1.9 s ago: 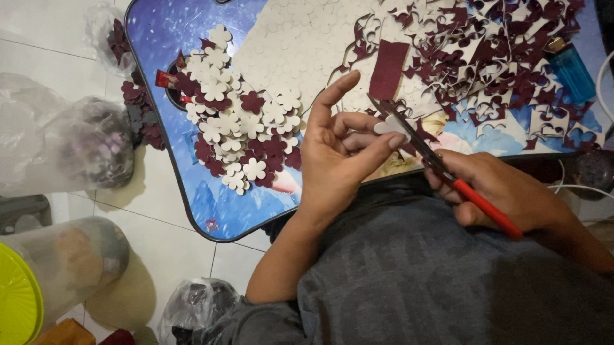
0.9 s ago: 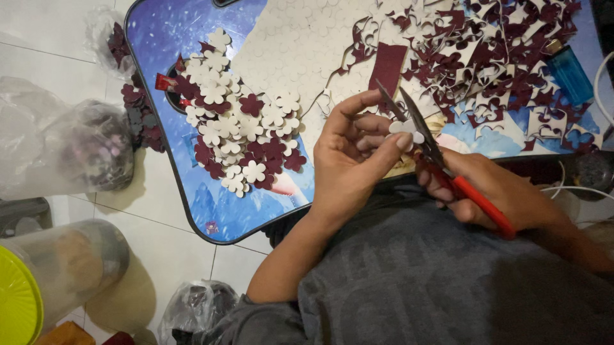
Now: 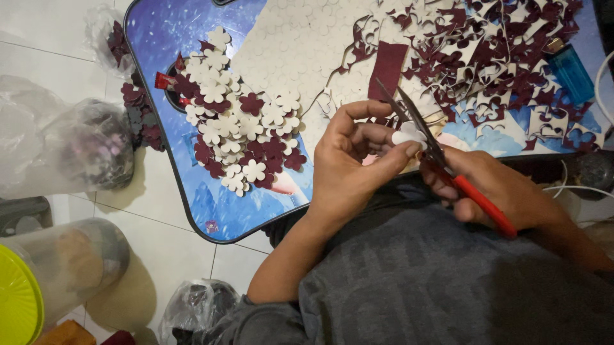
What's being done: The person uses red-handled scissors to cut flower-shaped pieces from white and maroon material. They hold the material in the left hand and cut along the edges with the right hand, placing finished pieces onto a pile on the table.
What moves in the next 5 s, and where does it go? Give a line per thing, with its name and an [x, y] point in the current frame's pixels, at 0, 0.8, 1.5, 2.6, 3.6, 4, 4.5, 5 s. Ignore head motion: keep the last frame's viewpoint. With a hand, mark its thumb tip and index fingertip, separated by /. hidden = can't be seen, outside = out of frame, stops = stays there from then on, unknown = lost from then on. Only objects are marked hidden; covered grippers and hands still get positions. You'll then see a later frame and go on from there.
red-handled scissors: [439, 161] [442, 165] [440, 171] [470, 108] [481, 107] [482, 107] [476, 109] [472, 110]
white and maroon flower cutout: [410, 138] [412, 149] [395, 152] [323, 102] [301, 96] [300, 97] [259, 109] [254, 102]
left hand: [410, 151]/[389, 109] [408, 151]/[385, 109] [389, 156]/[367, 100] [316, 119]/[279, 87] [271, 116]/[268, 89] [270, 116]/[265, 89] [265, 125]/[223, 107] [402, 149]/[420, 125]
right hand: [459, 206]/[427, 179] [464, 208]/[420, 176] [468, 217]/[447, 195] [523, 127]/[466, 157] [509, 115]/[459, 150] [514, 109]/[464, 148] [517, 111]/[465, 150] [525, 126]/[471, 162]

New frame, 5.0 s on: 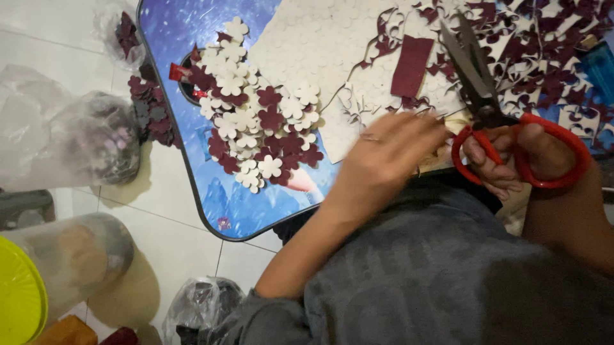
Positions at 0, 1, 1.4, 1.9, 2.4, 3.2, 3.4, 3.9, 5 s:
red-handled scissors: [487, 110] [500, 103] [455, 152] [437, 156] [437, 158] [442, 163] [440, 160] [447, 165] [443, 173]
squarish white and maroon material piece: [431, 124] [420, 106] [368, 100] [395, 120] [398, 120] [392, 126] [393, 122] [409, 135] [385, 142]
left hand: [420, 148]/[441, 123] [411, 119]/[414, 98] [363, 110]/[363, 92] [389, 129]/[379, 108] [394, 130]/[383, 109] [388, 134]/[361, 86] [386, 129]/[355, 83] [413, 150]/[381, 93] [389, 150]/[344, 73]
right hand: [544, 127]/[485, 163] [538, 117]/[480, 158] [472, 194]/[430, 164] [458, 205]/[413, 171] [452, 205]/[421, 172] [465, 206]/[446, 192] [462, 209]/[444, 191] [458, 218]/[424, 175] [469, 215]/[450, 198]

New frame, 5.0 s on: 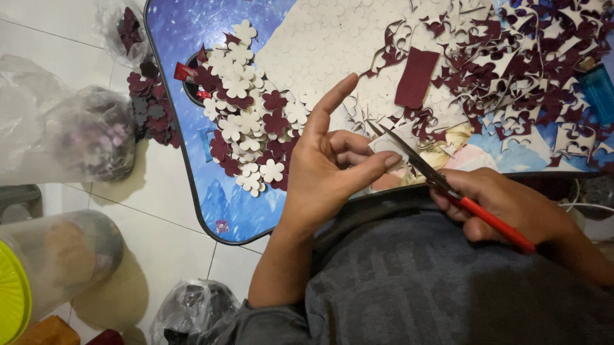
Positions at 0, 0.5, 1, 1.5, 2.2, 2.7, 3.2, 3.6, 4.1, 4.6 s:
squarish white and maroon material piece: [388, 151] [390, 146] [417, 160] [424, 159] [424, 152] [429, 164] [424, 163] [412, 160] [402, 157] [395, 139]
left hand: [391, 159]/[350, 81] [386, 148]/[351, 76] [411, 165]/[383, 119] [430, 173]/[416, 145] [420, 155]/[408, 137] [426, 167]/[416, 143] [419, 165]/[407, 134] [406, 163]/[391, 129] [392, 155]/[376, 121] [400, 149]/[371, 115]
right hand: [467, 226]/[447, 208] [464, 226]/[447, 206] [479, 222]/[421, 194] [479, 228]/[419, 196] [472, 223]/[429, 194] [486, 229]/[411, 177] [485, 225]/[425, 200] [484, 224]/[432, 204] [479, 223]/[441, 206] [470, 222]/[447, 208]

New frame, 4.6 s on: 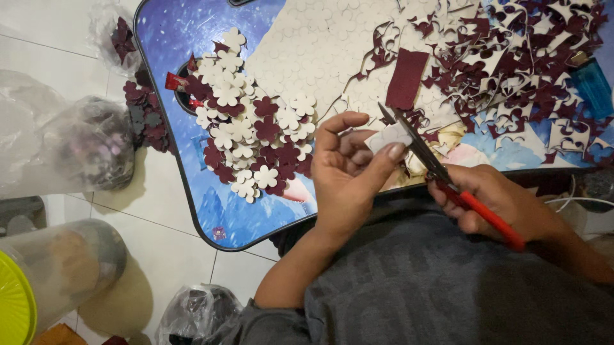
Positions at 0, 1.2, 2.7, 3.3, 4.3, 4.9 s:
squarish white and maroon material piece: [389, 140] [391, 145] [411, 153] [423, 152] [424, 163] [410, 159]
left hand: [394, 150]/[364, 117] [388, 155]/[355, 104] [403, 160]/[380, 115] [423, 162]/[412, 144] [423, 163]/[417, 144] [403, 160]/[394, 135]
right hand: [467, 222]/[445, 207] [467, 228]/[449, 207] [474, 229]/[436, 200] [482, 227]/[427, 196] [478, 227]/[417, 178] [479, 224]/[436, 202]

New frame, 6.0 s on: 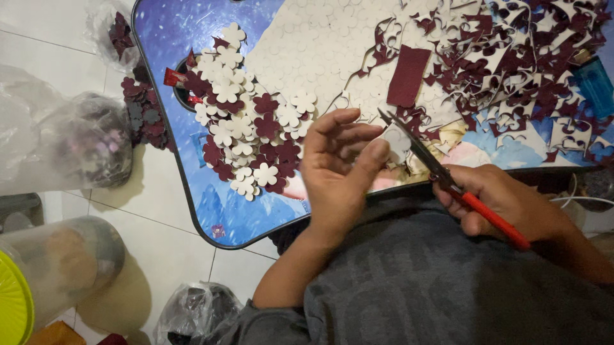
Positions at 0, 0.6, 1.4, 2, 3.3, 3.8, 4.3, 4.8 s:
squarish white and maroon material piece: [394, 144] [405, 152] [398, 139] [397, 138] [419, 152] [414, 158] [399, 154] [387, 145]
left hand: [384, 145]/[360, 116] [412, 162]/[386, 116] [398, 151]/[365, 103] [385, 145]/[356, 102] [415, 156]/[407, 139] [414, 161]/[407, 135] [396, 152]/[386, 129] [373, 137]/[361, 117]
right hand: [466, 219]/[450, 207] [460, 225]/[428, 193] [469, 229]/[450, 207] [467, 229]/[455, 206] [479, 225]/[419, 177] [483, 223]/[430, 197] [474, 224]/[439, 205] [465, 224]/[451, 210]

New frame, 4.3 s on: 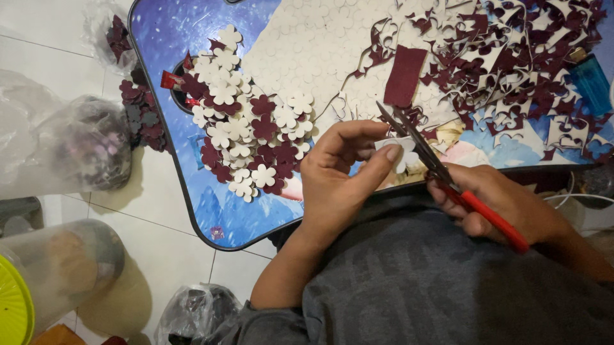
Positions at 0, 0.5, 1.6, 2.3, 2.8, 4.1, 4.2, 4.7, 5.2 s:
squarish white and maroon material piece: [396, 153] [384, 145] [399, 144] [387, 143] [382, 146] [419, 146] [419, 146] [424, 161] [413, 159]
left hand: [393, 151]/[383, 128] [370, 137]/[358, 117] [401, 159]/[375, 109] [384, 151]/[355, 102] [379, 146]/[354, 103] [420, 160]/[403, 130] [419, 161]/[402, 130] [418, 162]/[400, 127] [409, 163]/[390, 128]
right hand: [471, 223]/[437, 204] [463, 223]/[449, 208] [456, 224]/[434, 197] [467, 226]/[449, 203] [462, 231]/[454, 206] [469, 222]/[429, 195] [463, 220]/[431, 196] [486, 225]/[415, 168] [478, 221]/[430, 195]

